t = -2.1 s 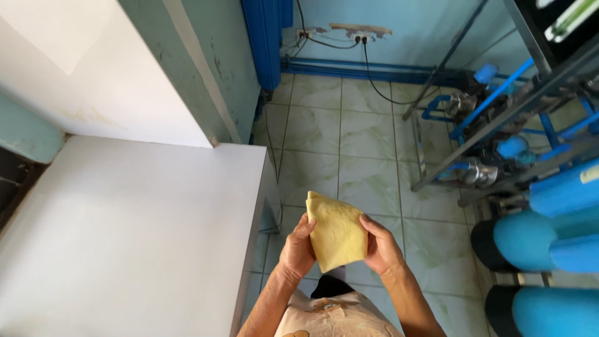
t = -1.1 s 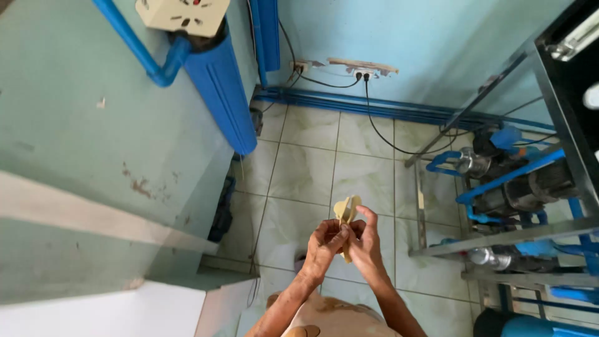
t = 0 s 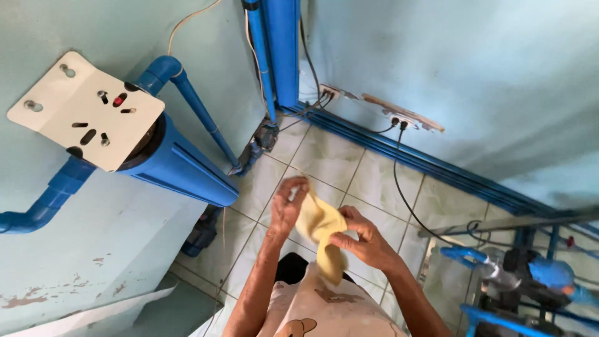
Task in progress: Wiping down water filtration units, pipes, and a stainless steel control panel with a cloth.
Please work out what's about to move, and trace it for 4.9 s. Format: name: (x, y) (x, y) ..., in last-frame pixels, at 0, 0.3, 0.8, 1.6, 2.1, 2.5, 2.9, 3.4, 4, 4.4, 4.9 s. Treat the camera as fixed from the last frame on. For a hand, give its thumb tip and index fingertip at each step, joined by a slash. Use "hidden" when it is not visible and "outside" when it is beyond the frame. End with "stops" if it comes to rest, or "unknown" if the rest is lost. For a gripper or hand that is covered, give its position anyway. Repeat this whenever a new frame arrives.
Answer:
yellow cleaning cloth: (321, 227) (350, 181) (336, 110) (316, 29) (321, 1) (312, 83) (310, 17) (311, 68) (293, 29) (291, 89) (282, 65)
left hand: (303, 188)/(303, 183) (330, 188)/(346, 179) (320, 118)/(325, 112) (312, 67)/(306, 60) (322, 26)/(313, 22) (315, 94)/(314, 90) (307, 38)/(302, 39) (311, 75)/(307, 77) (284, 47)/(278, 36) (292, 108)/(288, 100) (279, 92)/(278, 87)
right hand: (332, 240)/(327, 233) (365, 161)/(362, 143) (345, 92)/(347, 79) (316, 15)/(315, 6) outside (313, 61)/(316, 63) outside (306, 25)/(301, 21) (293, 33)/(292, 25) (295, 83)/(291, 79) (277, 68)/(271, 57)

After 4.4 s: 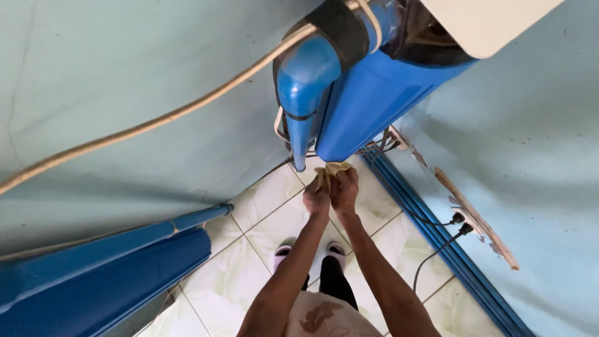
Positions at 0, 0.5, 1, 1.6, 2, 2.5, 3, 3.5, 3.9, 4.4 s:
yellow cleaning cloth: (330, 172) (331, 155) (347, 187) (346, 161) (323, 192) (310, 164) (310, 160) (310, 161) (314, 160) (312, 167)
left hand: (322, 188)/(322, 175) (313, 176)/(315, 168) (328, 204)/(327, 190) (335, 169)/(331, 165) (312, 201)/(310, 198) (301, 164)/(295, 160) (309, 167)/(302, 162) (307, 166)/(296, 162) (312, 168)/(301, 159) (308, 171)/(300, 165)
right hand: (337, 175)/(336, 169) (320, 167)/(318, 154) (363, 178)/(366, 174) (361, 152)/(360, 151) (335, 183)/(334, 176) (325, 159)/(323, 151) (324, 156)/(324, 146) (323, 156)/(321, 146) (331, 155)/(329, 141) (322, 159)/(320, 149)

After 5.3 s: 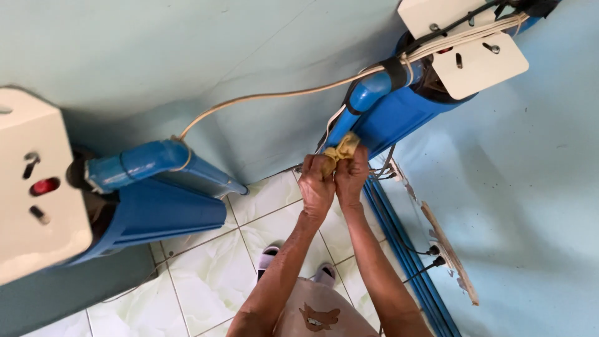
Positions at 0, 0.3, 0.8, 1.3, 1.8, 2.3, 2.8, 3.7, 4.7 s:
yellow cleaning cloth: (340, 152) (324, 189) (368, 126) outside outside (448, 21) outside (212, 93) (285, 32)
left hand: (325, 168)/(327, 159) (310, 199)/(305, 185) (342, 196)/(308, 134) (368, 69)/(365, 19) (382, 79)/(376, 33) (391, 121)/(395, 92) (327, 113)/(324, 85) (281, 173)/(255, 133) (244, 176)/(234, 141)
right hand: (345, 162)/(342, 147) (339, 187)/(339, 171) (368, 131)/(441, 64) outside outside (460, 9)/outside outside (255, 63)/(241, 18) (317, 6)/outside

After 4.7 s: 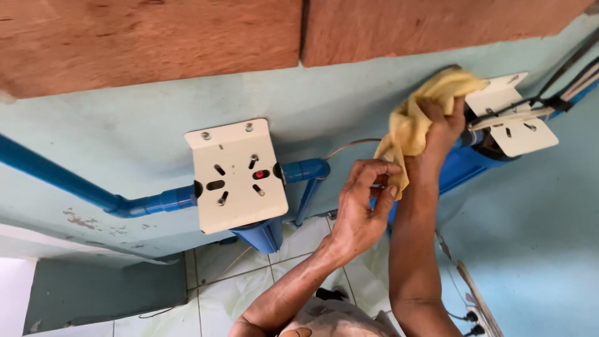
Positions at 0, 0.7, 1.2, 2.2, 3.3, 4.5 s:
yellow cleaning cloth: (416, 117) (389, 116) (284, 123) (182, 118) (128, 178) outside
left hand: (392, 187)/(394, 168) (360, 201)/(364, 185) (356, 226)/(350, 207) (154, 232)/(151, 222) (165, 309)/(161, 299) outside
right hand: (426, 102)/(447, 75) (408, 100)/(415, 90) (287, 127)/(283, 115) (221, 90)/(231, 86) (134, 172)/(136, 154) outside

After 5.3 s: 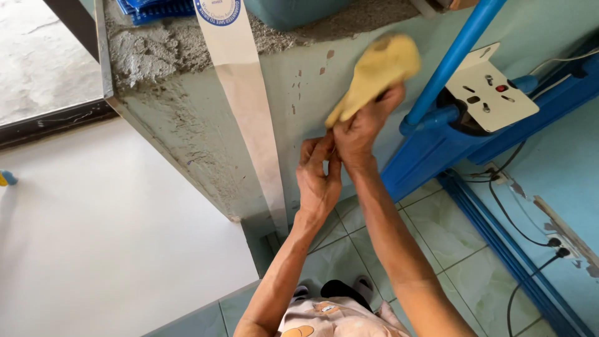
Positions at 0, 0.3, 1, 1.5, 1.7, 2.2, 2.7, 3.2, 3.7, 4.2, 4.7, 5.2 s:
yellow cleaning cloth: (377, 75) (360, 126) (305, 124) (346, 144) (386, 131) (401, 167) (395, 175) (375, 172) (371, 176) (377, 173) (375, 143) (354, 138)
left hand: (334, 154)/(333, 134) (325, 169)/(329, 153) (307, 171)/(303, 160) (335, 176)/(340, 168) (344, 161)/(352, 151) (374, 124)/(381, 118) (378, 96)/(386, 97) (343, 112)/(360, 114) (349, 107)/(358, 105) (354, 105)/(356, 107) (330, 139)/(329, 146) (334, 175)/(336, 171)
right hand: (347, 102)/(354, 81) (350, 142)/(349, 121) (300, 145)/(294, 126) (334, 159)/(336, 144) (367, 138)/(374, 123) (407, 153)/(409, 144) (399, 161)/(402, 156) (376, 154)/(379, 148) (373, 162)/(378, 157) (377, 158)/(382, 152) (373, 141)/(378, 129) (347, 147)/(346, 134)

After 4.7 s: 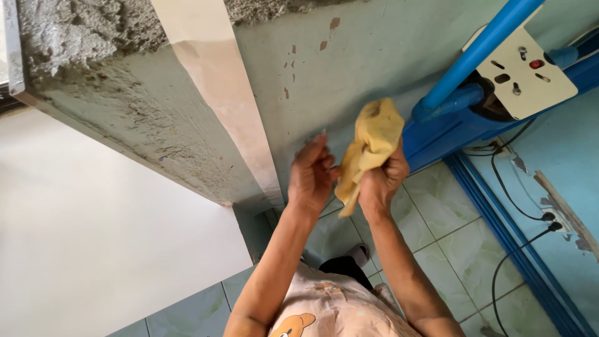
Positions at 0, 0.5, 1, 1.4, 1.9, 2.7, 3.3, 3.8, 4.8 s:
yellow cleaning cloth: (371, 145) (348, 132) (386, 112) (378, 146) (404, 120) (360, 177) (365, 164) (367, 233) (506, 204)
left hand: (319, 138)/(318, 146) (325, 171)/(327, 167) (352, 156)/(353, 152) (340, 181)/(344, 178) (370, 164)/(373, 158) (347, 195)/(347, 191) (329, 196)/(329, 193) (368, 210)/(367, 208) (484, 203)/(490, 203)
right hand: (369, 143)/(375, 129) (340, 145)/(338, 130) (390, 121)/(393, 106) (370, 146)/(374, 138) (417, 125)/(427, 111) (372, 178)/(379, 168) (357, 166)/(365, 158) (381, 226)/(373, 221) (520, 198)/(516, 192)

